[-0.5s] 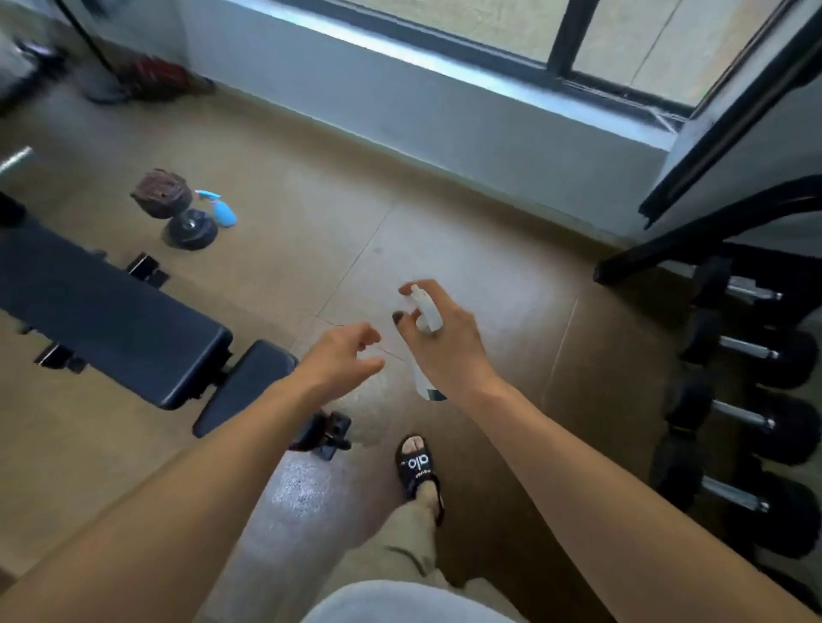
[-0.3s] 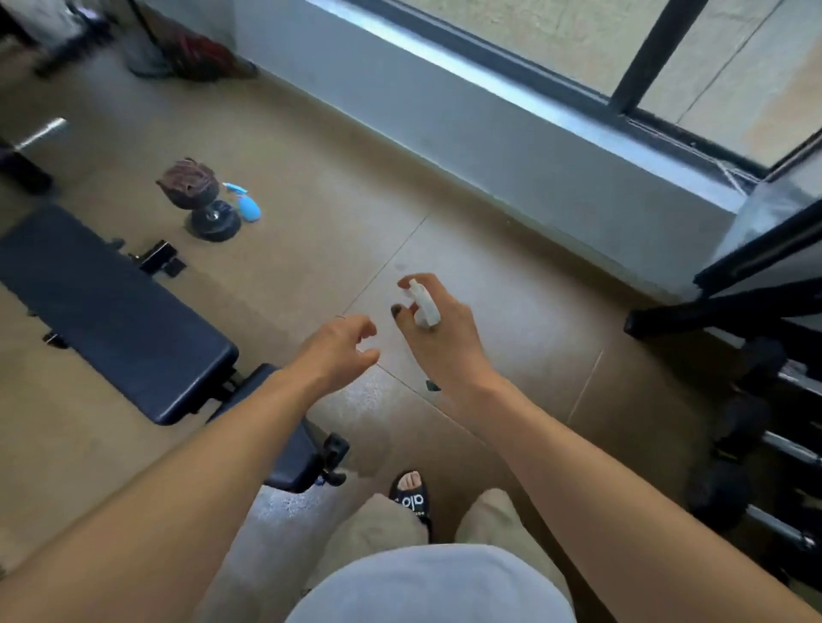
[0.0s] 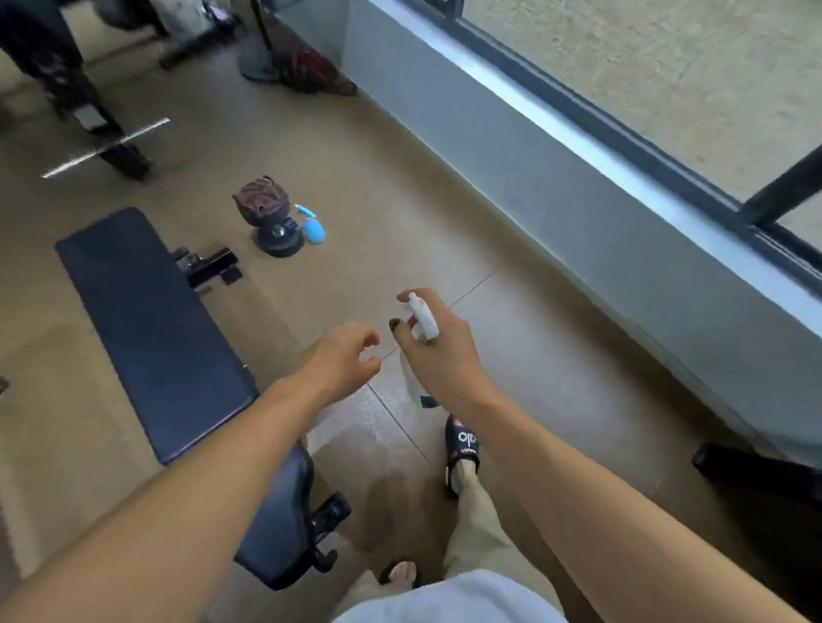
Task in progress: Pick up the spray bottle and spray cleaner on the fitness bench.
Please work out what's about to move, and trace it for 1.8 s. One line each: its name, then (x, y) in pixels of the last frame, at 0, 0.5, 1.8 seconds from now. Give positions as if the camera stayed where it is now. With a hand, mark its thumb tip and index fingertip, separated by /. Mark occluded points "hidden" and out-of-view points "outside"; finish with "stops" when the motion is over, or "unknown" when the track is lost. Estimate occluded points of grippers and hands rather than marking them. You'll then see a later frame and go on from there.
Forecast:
white spray bottle: (421, 349) (335, 167) (301, 243)
left hand: (379, 356)/(377, 339) (310, 203)/(307, 201) (295, 247)/(288, 246)
right hand: (399, 320)/(398, 300) (317, 157)/(313, 146) (293, 242)/(291, 229)

